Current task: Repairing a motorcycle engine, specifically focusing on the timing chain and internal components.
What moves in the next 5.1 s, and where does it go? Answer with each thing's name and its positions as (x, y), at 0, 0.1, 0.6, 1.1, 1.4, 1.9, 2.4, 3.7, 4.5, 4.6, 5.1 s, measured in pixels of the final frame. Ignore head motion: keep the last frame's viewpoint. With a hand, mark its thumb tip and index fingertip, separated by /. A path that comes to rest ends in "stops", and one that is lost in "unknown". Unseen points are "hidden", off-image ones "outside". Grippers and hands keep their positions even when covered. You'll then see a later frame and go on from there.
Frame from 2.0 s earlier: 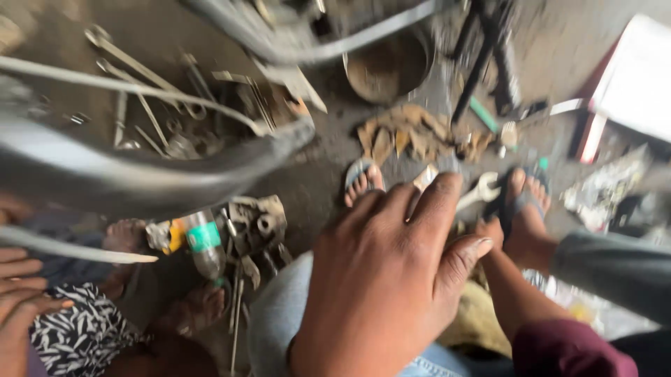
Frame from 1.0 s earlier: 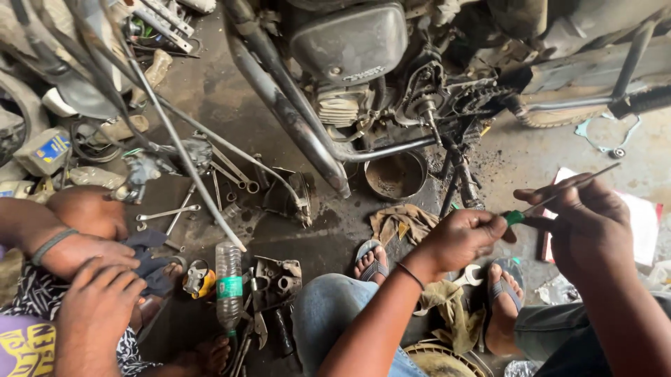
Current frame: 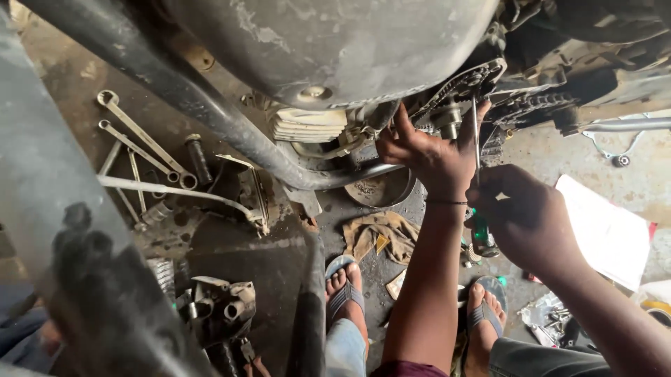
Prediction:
green-handled screwdriver: (477, 176) (478, 174) (476, 173) (472, 158) (478, 154) (471, 169) (469, 132) (474, 121) (478, 126) stops
left hand: (483, 108)/(400, 106) (481, 110)/(398, 109) (481, 112)/(396, 111) (470, 111)/(391, 114) (470, 112)/(388, 117) (468, 108)/(383, 118) (485, 113)/(396, 113) (465, 114)/(412, 95) (491, 79)/(428, 60) (490, 77)/(427, 59) (494, 94)/(428, 65)
right hand: (477, 197)/(479, 187) (477, 193)/(481, 184) (467, 185)/(474, 170) (467, 190)/(466, 170) (475, 187)/(477, 160) (468, 190)/(472, 163) (465, 191)/(470, 142) (471, 182)/(478, 131) (477, 183)/(474, 148) (480, 179)/(476, 148) (480, 185)/(487, 139)

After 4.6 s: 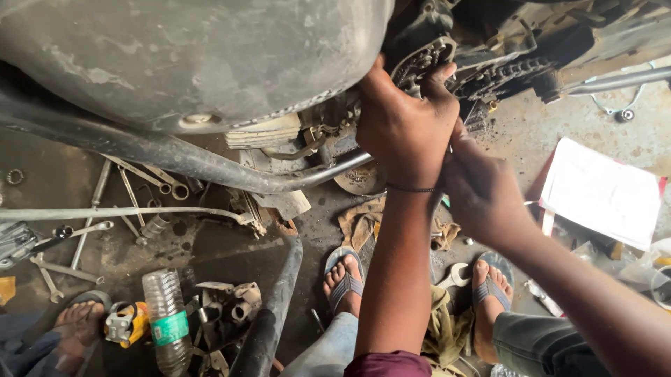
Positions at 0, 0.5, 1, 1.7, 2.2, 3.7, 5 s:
green-handled screwdriver: (447, 113) (450, 115) (460, 108) (456, 99) hidden (489, 119) (477, 98)
left hand: (446, 62)/(377, 54) (455, 78)/(380, 59) (452, 78)/(378, 60) (458, 67)/(388, 63) (455, 63)/(389, 74) (452, 67)/(388, 78) (478, 60)/(391, 40)
right hand: (453, 166)/(449, 134) (455, 172)/(457, 124) (463, 169)/(467, 120) (455, 171)/(462, 120) (461, 170)/(459, 124) (502, 190)/(500, 140) (466, 117)/(484, 110)

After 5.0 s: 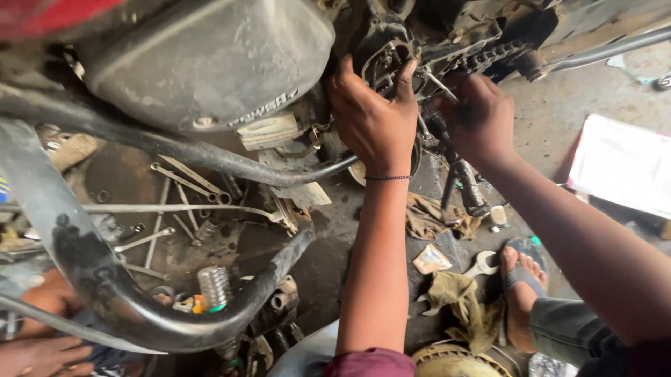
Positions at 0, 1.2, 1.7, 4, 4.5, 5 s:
green-handled screwdriver: (445, 89) (441, 53) (435, 53) hidden hidden hidden
left hand: (415, 61)/(348, 59) (420, 51)/(353, 40) (416, 50)/(351, 38) unknown
right hand: (439, 106)/(452, 98) (421, 67)/(442, 69) (422, 64)/(447, 61) (662, 249)/(661, 250) unknown

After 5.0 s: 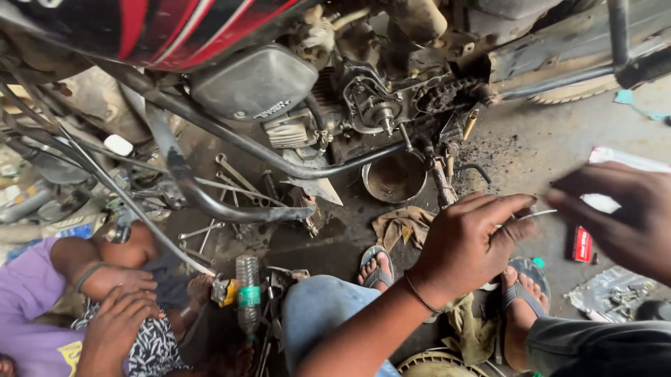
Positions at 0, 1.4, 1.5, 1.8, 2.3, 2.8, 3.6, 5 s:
left hand: (531, 226)/(522, 204) (345, 178)/(336, 168) (343, 176)/(334, 167) (342, 177)/(331, 168) (350, 178)/(338, 166) (354, 175)/(341, 163) (360, 176)/(347, 163) (363, 171)/(352, 160)
right hand: (553, 197)/(553, 194) (379, 120)/(378, 125) (377, 119)/(377, 125) (374, 118)/(375, 124) (374, 121)/(376, 125) (372, 119)/(373, 125) (374, 121)/(372, 126) (378, 128)/(379, 134)

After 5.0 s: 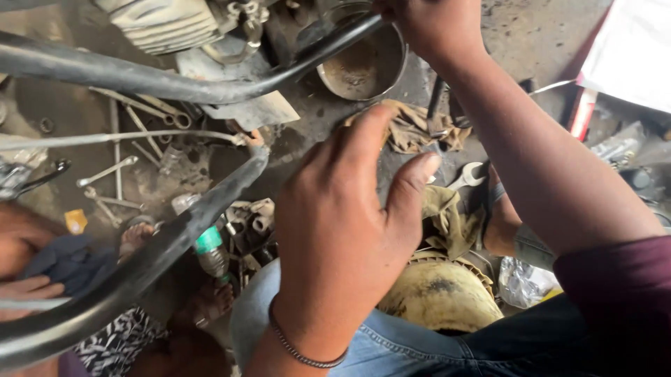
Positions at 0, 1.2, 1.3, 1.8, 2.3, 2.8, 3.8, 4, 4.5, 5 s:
large open-end wrench: (461, 181) (461, 181) (495, 164) hidden hidden outside outside outside outside outside
left hand: (435, 151)/(389, 107) (418, 159)/(365, 116) (423, 157)/(370, 113) (487, 236)/(450, 177) (424, 91)/(425, 98) outside outside outside outside outside
right hand: outside/(391, 1) (476, 189)/(466, 180) (479, 193)/(467, 186) (564, 238)/(558, 218) (469, 223)/(470, 213) (417, 82)/(414, 92) (411, 65)/(416, 76) (409, 65)/(416, 73) (411, 70)/(417, 66) (409, 56)/(403, 59)

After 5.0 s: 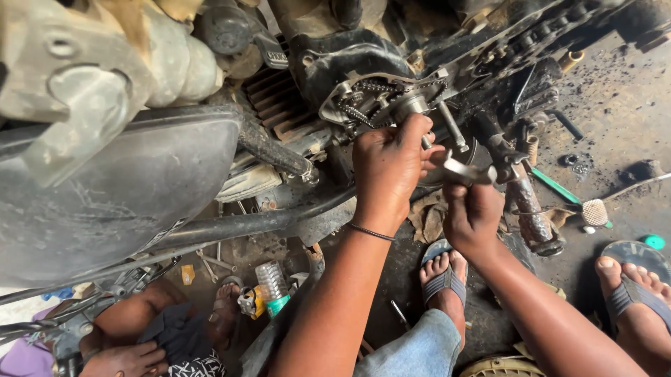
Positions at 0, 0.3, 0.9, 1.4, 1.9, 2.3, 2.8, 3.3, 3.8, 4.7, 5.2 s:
large open-end wrench: (469, 185) (461, 171) (461, 166) (458, 169) (460, 165) (460, 166) (462, 171) (463, 166) (457, 165) (463, 160) (454, 158)
left hand: (424, 118)/(430, 139) (424, 119)/(433, 141) (423, 121)/(431, 141) (421, 120)/(429, 141) (420, 122)/(428, 139) (419, 122)/(427, 142) (420, 120)/(430, 140) (414, 121)/(431, 137) stops
right hand: (459, 180)/(454, 179) (459, 167)/(457, 161) (463, 169)/(461, 154) (459, 168)/(456, 151) (459, 168)/(459, 154) (460, 170)/(458, 156) (457, 167)/(455, 153) (460, 167)/(458, 154) (459, 166)/(458, 148) (460, 166)/(462, 150) (456, 165)/(458, 159)

